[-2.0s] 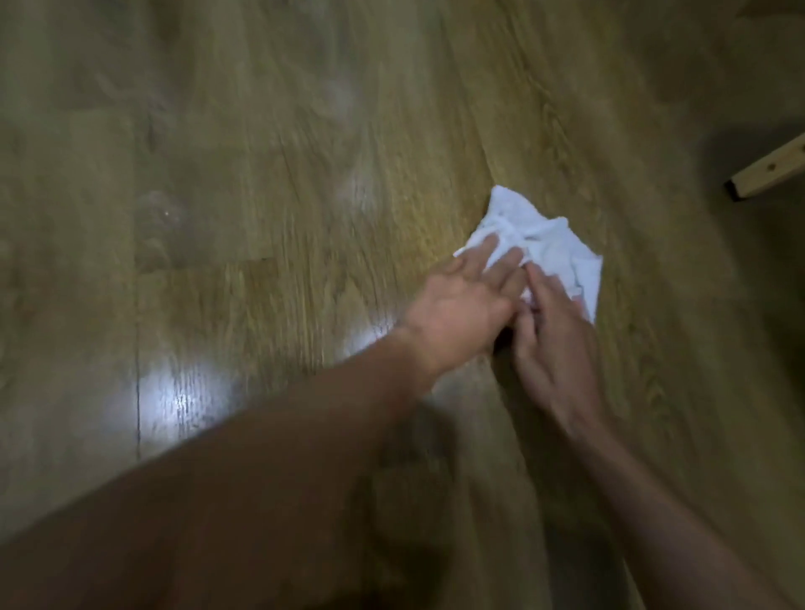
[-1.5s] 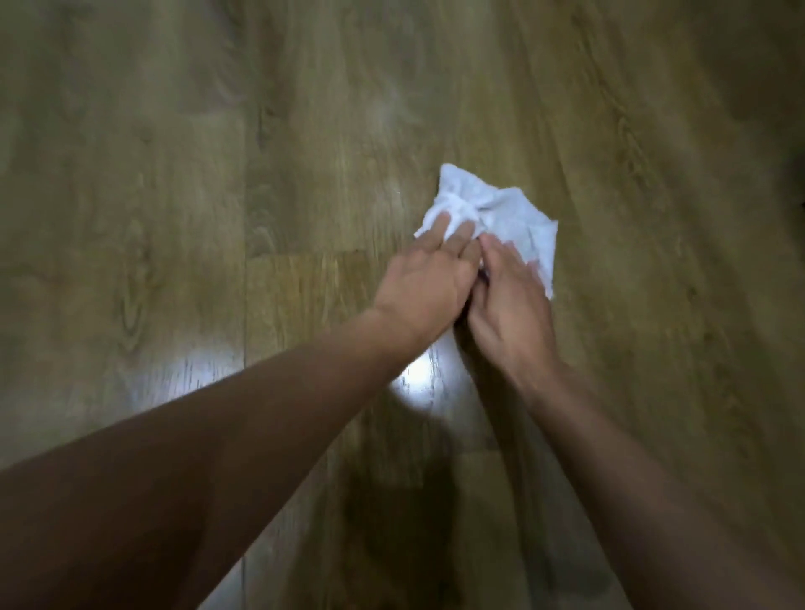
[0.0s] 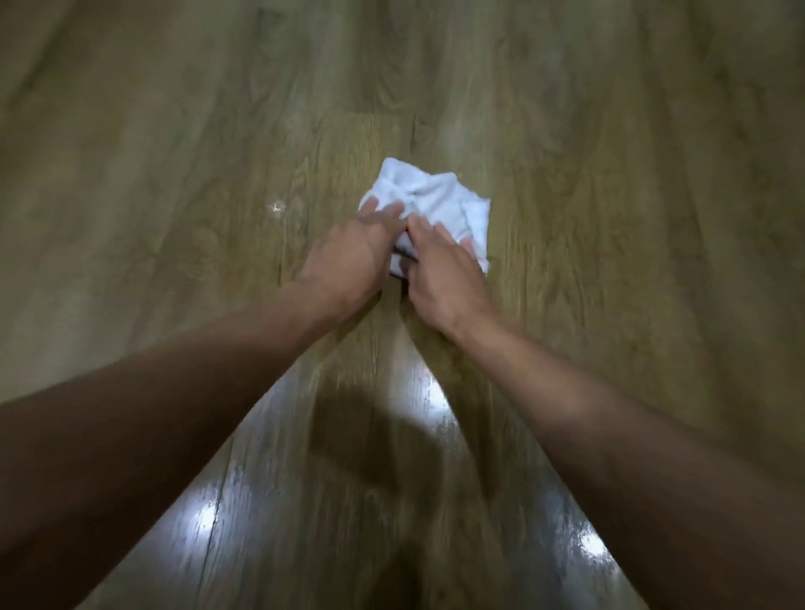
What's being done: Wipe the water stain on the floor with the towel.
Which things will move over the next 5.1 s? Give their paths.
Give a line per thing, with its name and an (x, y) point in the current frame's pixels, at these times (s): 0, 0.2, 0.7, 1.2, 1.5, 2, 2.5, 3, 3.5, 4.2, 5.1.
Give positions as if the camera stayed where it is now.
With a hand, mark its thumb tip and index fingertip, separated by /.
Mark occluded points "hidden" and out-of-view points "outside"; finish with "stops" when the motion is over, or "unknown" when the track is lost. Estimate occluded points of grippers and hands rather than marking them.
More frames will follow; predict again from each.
white towel: (428, 211) (405, 225) (356, 227) (326, 239) (321, 232) (263, 223) (244, 225) (185, 227) (155, 232) (97, 295) (62, 224)
left hand: (389, 243)/(404, 207) (351, 263)/(386, 225) (328, 274)/(334, 226) (289, 293)/(306, 246) (295, 271)/(299, 263) (250, 268)/(243, 241) (209, 259)/(206, 249) (144, 267)/(144, 264) (111, 276)/(117, 266) (49, 357)/(59, 338) (30, 266)/(52, 257)
right hand: (411, 257)/(407, 217) (386, 264)/(390, 219) (341, 276)/(344, 225) (322, 306)/(320, 244) (312, 302)/(304, 248) (262, 287)/(254, 232) (235, 285)/(227, 229) (185, 294)/(170, 232) (149, 302)/(138, 237) (106, 351)/(89, 294) (64, 280)/(55, 237)

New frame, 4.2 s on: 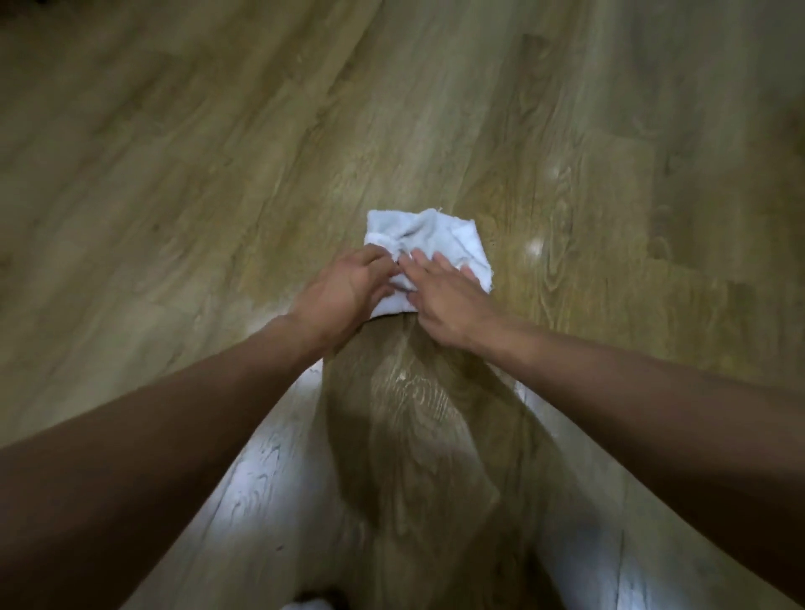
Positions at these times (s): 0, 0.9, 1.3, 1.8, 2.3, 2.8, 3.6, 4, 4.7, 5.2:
white towel: (425, 249) (401, 190) (367, 176) (355, 172) (337, 167) (310, 153) (240, 153) (225, 149) (269, 116) (324, 130)
left hand: (391, 289)/(394, 276) (373, 217)/(381, 213) (347, 207)/(349, 204) (323, 190)/(331, 196) (306, 186)/(315, 192) (279, 181)/(282, 169) (206, 186)/(207, 156) (195, 180)/(193, 157) (241, 129)/(246, 127) (311, 137)/(307, 138)
right hand: (412, 294)/(403, 247) (391, 233)/(382, 198) (361, 219)/(351, 182) (338, 207)/(332, 184) (332, 204)/(316, 172) (293, 190)/(290, 155) (232, 189)/(214, 157) (223, 190)/(204, 152) (271, 151)/(250, 130) (321, 168)/(308, 148)

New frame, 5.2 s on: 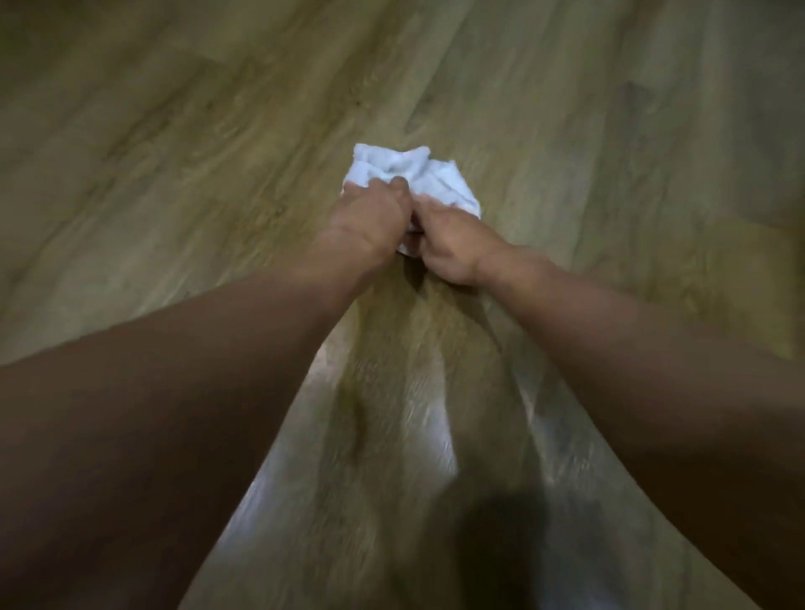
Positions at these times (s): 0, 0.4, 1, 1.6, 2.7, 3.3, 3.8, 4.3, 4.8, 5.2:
white towel: (411, 186) (488, 232) (570, 246) (633, 280) (711, 317) (754, 354) (799, 352) outside outside outside
left hand: (396, 196)/(384, 191) (454, 271)/(462, 226) (547, 278)/(547, 256) (607, 311)/(608, 285) (644, 336)/(664, 303) (696, 383)/(675, 367) (739, 375)/(729, 352) (799, 394)/(773, 378) outside (792, 400)/(797, 356)
right hand: (403, 233)/(386, 205) (487, 270)/(477, 229) (575, 294)/(566, 255) (635, 343)/(625, 287) (642, 348)/(666, 292) (704, 388)/(698, 339) (768, 379)/(761, 324) (794, 396)/outside (801, 479)/(798, 415) (803, 429)/outside

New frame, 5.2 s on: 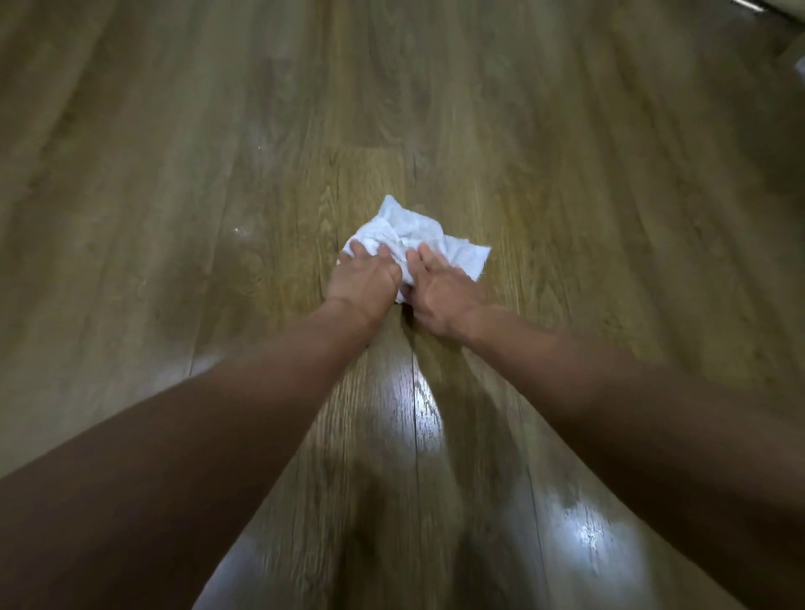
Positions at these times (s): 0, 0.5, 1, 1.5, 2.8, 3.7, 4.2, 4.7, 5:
white towel: (411, 245) (412, 204) (463, 214) (504, 238) (578, 271) (618, 294) (660, 308) (659, 396) (701, 358)
left hand: (376, 270)/(381, 237) (382, 217)/(374, 204) (447, 221)/(434, 200) (471, 272)/(478, 231) (548, 306)/(571, 269) (583, 297)/(597, 292) (527, 307)/(546, 279) (533, 349)/(538, 287) (526, 365)/(528, 308)
right hand: (406, 287)/(415, 246) (416, 254)/(418, 213) (461, 258)/(464, 225) (491, 274)/(500, 243) (568, 309)/(581, 280) (598, 258)/(586, 243) (625, 286)/(637, 260) (618, 397)/(621, 354) (669, 355)/(675, 318)

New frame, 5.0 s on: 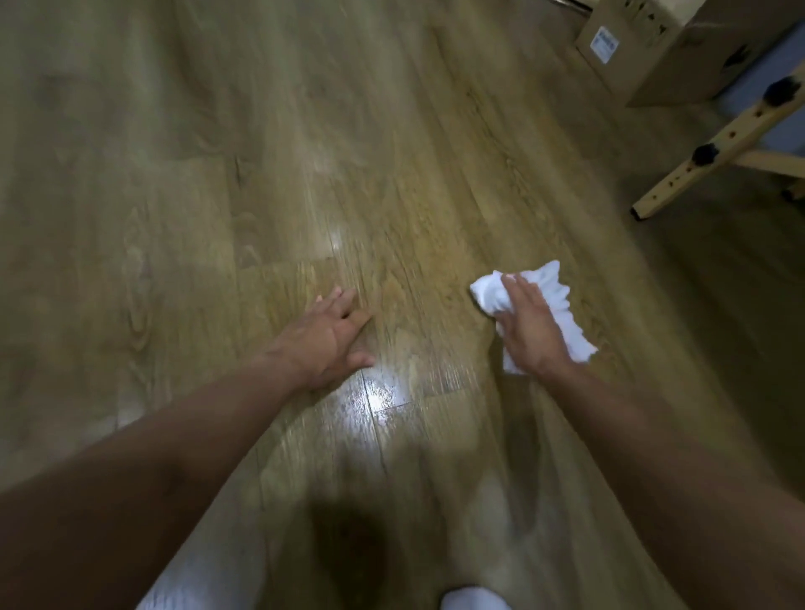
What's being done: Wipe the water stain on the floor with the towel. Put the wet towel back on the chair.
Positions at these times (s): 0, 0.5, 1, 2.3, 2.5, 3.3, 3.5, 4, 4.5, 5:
white towel: (533, 314) (530, 374) outside outside outside outside outside outside hidden hidden
left hand: (373, 356)/(370, 299) (317, 464)/(326, 402) outside/(28, 592) outside outside outside outside outside unknown
right hand: (508, 317)/(508, 282) (499, 366)/(516, 330) outside outside outside outside outside outside unknown

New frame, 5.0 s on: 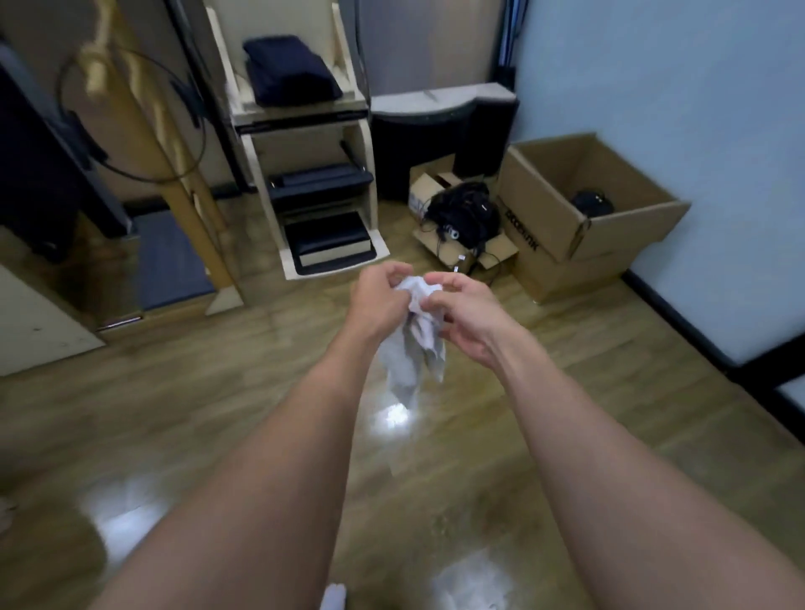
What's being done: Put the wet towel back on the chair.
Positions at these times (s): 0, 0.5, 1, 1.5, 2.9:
white towel: (414, 333) (312, 219) (259, 129) (261, 97) outside
left hand: (407, 297)/(413, 272) (313, 178)/(294, 165) (211, 122)/(185, 125) (267, 32)/(271, 50) outside
right hand: (423, 307)/(423, 282) (338, 107)/(342, 119) (332, 80)/(322, 88) (261, 42)/(259, 51) outside

